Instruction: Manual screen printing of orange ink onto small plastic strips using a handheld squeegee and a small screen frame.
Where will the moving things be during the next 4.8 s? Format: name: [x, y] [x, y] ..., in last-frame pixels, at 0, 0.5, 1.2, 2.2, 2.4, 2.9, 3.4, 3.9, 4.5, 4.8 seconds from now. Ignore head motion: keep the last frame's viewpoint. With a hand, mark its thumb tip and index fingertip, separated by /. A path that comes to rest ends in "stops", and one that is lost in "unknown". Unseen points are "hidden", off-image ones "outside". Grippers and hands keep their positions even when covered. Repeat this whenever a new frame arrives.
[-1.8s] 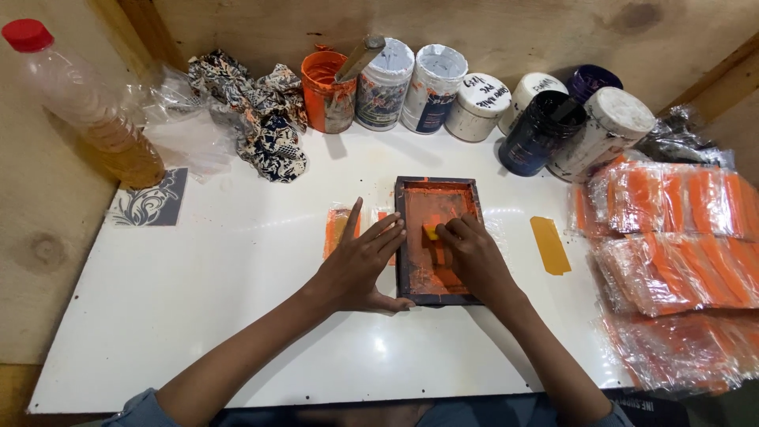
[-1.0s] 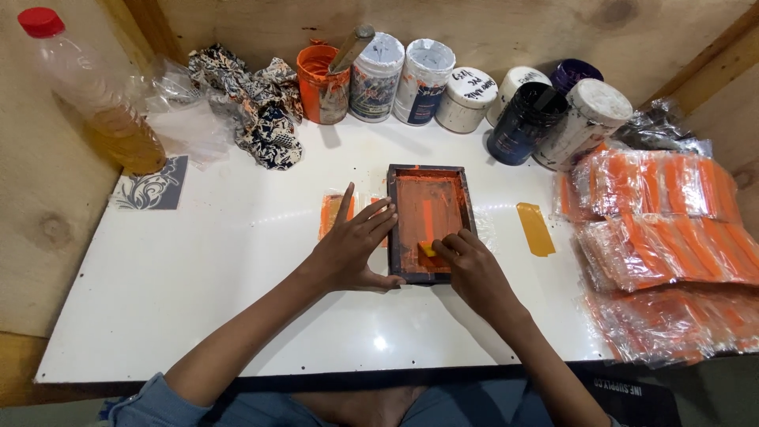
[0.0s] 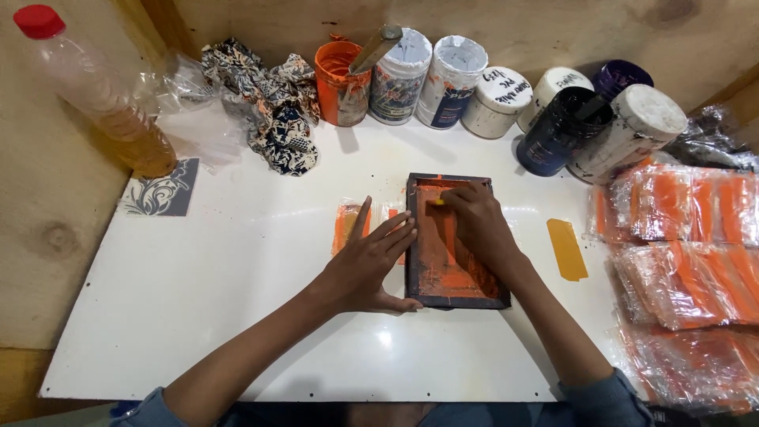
small yellow squeegee: [438, 204] [443, 249] [476, 187] stops
clear plastic strip with orange stripes: [349, 225] [349, 225] [349, 225] [349, 225] [349, 225] [349, 225] [349, 225] [349, 225] [382, 237] [381, 239]
right hand: [454, 199]/[440, 201] [463, 248]/[447, 243] [489, 185]/[478, 169] [433, 140]/[437, 139] [422, 173]/[418, 156] [231, 349]/[213, 345] [424, 238]/[424, 210] [500, 231]/[494, 222] [492, 240]/[492, 224] [494, 240]/[492, 223]

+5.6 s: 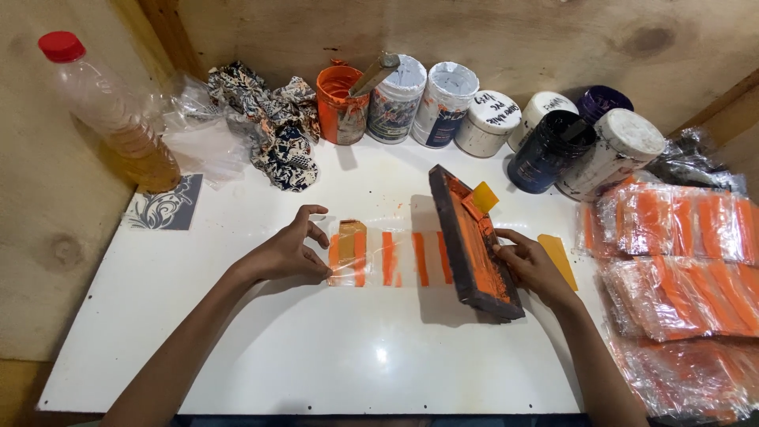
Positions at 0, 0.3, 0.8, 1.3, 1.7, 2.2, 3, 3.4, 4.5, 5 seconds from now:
dark wooden screen printing frame with orange ink: [474, 243] [486, 245] [473, 257] [452, 273] [443, 267] [435, 273] stops
small yellow squeegee: [482, 199] [491, 204] [488, 212] [478, 217] [470, 213] [461, 219] [454, 221] [454, 219] [428, 241] [427, 275]
clear plastic strip with orange stripes: [390, 257] [390, 261] [369, 273] [349, 271] [349, 270] [347, 269] [324, 276] stops
left hand: [321, 277]/[324, 213] [319, 280]/[324, 217] [297, 284]/[305, 227] [280, 283]/[285, 243] [283, 269]/[284, 248] [302, 266]/[305, 241] [409, 244]/[399, 207] [413, 232]/[406, 208] [405, 232]/[406, 208] [404, 233]/[406, 208]
right hand: [498, 249]/[491, 236] [503, 254]/[493, 243] [498, 267]/[493, 250] [494, 273]/[492, 254] [486, 268]/[485, 250] [478, 273]/[479, 253] [468, 228]/[480, 203] [461, 222]/[459, 214] [434, 244]/[431, 240] [442, 273]/[431, 269]

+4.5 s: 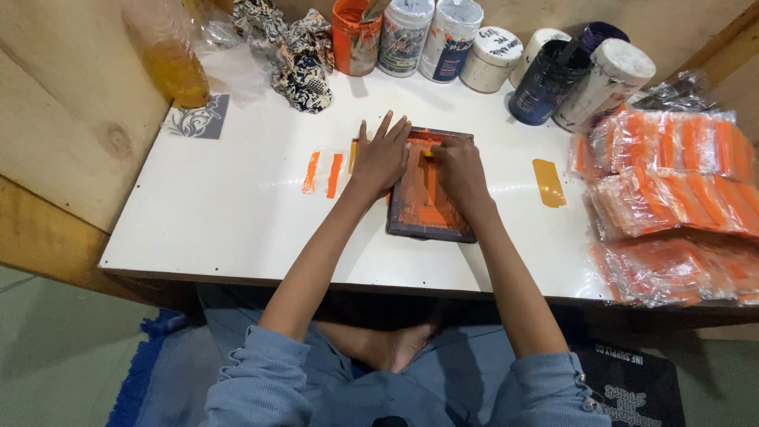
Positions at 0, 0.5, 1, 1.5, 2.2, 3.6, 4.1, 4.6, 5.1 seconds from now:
small yellow squeegee: [428, 154] [426, 178] [424, 190] [430, 180] [427, 146] [438, 139] [425, 185] [462, 154] [461, 139]
left hand: [408, 143]/[410, 124] [407, 144]/[410, 125] [406, 145]/[408, 126] [407, 148]/[405, 127] [406, 148]/[403, 129] [403, 143]/[406, 125] [402, 148]/[404, 126] [376, 122]/[376, 107] [319, 121]/[320, 140]
right hand: [433, 157]/[431, 155] [439, 177]/[429, 175] [440, 189]/[428, 186] [443, 188]/[437, 181] [431, 150]/[429, 145] [442, 143]/[440, 139] [437, 183]/[429, 188] [465, 161]/[465, 146] [468, 140]/[472, 121]

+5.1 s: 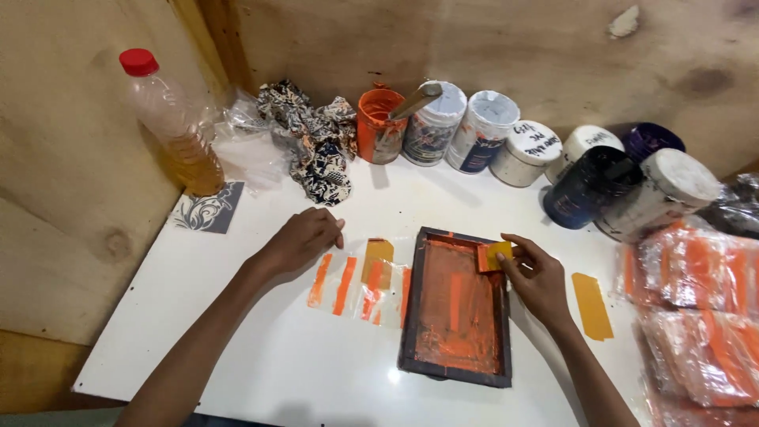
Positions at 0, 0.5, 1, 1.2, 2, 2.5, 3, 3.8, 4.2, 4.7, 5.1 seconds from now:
dark wooden screen printing frame with orange ink: [459, 305] [459, 305] [458, 307] [458, 307] [462, 306] [464, 305] [470, 305] [523, 297] [499, 314] [488, 319] [488, 320]
small yellow squeegee: [493, 256] [491, 260] [490, 259] [490, 261] [491, 262] [493, 262] [493, 260] [544, 250] [524, 265] [513, 271] [514, 272]
clear plastic strip with orange stripes: [368, 289] [365, 292] [365, 293] [364, 293] [367, 294] [369, 293] [370, 293] [396, 293] [386, 291] stops
left hand: [336, 235]/[336, 252] [343, 249]/[337, 262] [340, 266]/[328, 267] [337, 268]/[327, 268] [336, 272]/[326, 271] [339, 271]/[326, 271] [338, 271]/[325, 269] [340, 261]/[340, 259] [338, 260]/[341, 252] [336, 248]/[342, 252] [332, 248]/[338, 253]
right hand: [502, 258]/[506, 235] [499, 269]/[509, 236] [503, 287]/[500, 240] [502, 288]/[497, 247] [501, 288]/[497, 251] [500, 287]/[499, 251] [502, 290]/[500, 252] [554, 278]/[554, 238] [538, 292]/[530, 252] [528, 297]/[521, 261] [527, 297]/[522, 262]

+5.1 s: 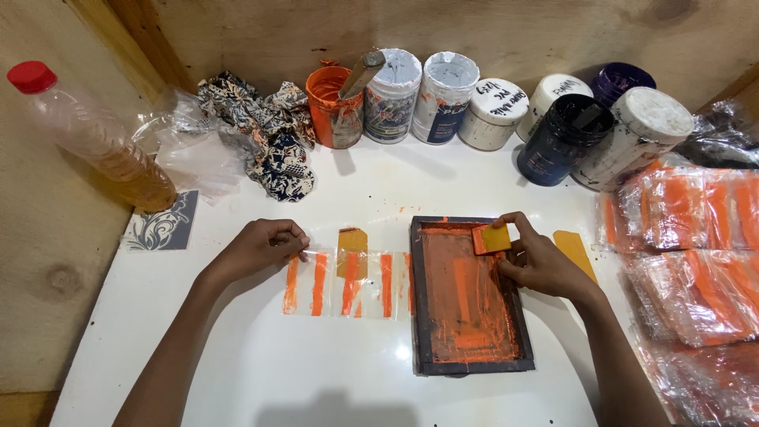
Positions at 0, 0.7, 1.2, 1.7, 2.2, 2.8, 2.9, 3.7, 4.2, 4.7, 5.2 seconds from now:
small yellow squeegee: [491, 238] [487, 240] [486, 237] [486, 224] [472, 235] [467, 241] [472, 236] [486, 231] [475, 230] [468, 225] [460, 227]
left hand: [299, 246]/[307, 249] [293, 227]/[293, 226] [436, 322]/[427, 254] [441, 369]/[424, 274] [439, 380]/[424, 277] stops
right hand: [508, 262]/[498, 228] [502, 244]/[509, 218] [490, 236]/[499, 220] [496, 229]/[498, 218] [481, 238]/[481, 230] [478, 248]/[472, 237] [481, 241]/[473, 232] [480, 233]/[488, 222] [468, 233]/[474, 221] [467, 229]/[468, 219] [468, 231]/[462, 221]

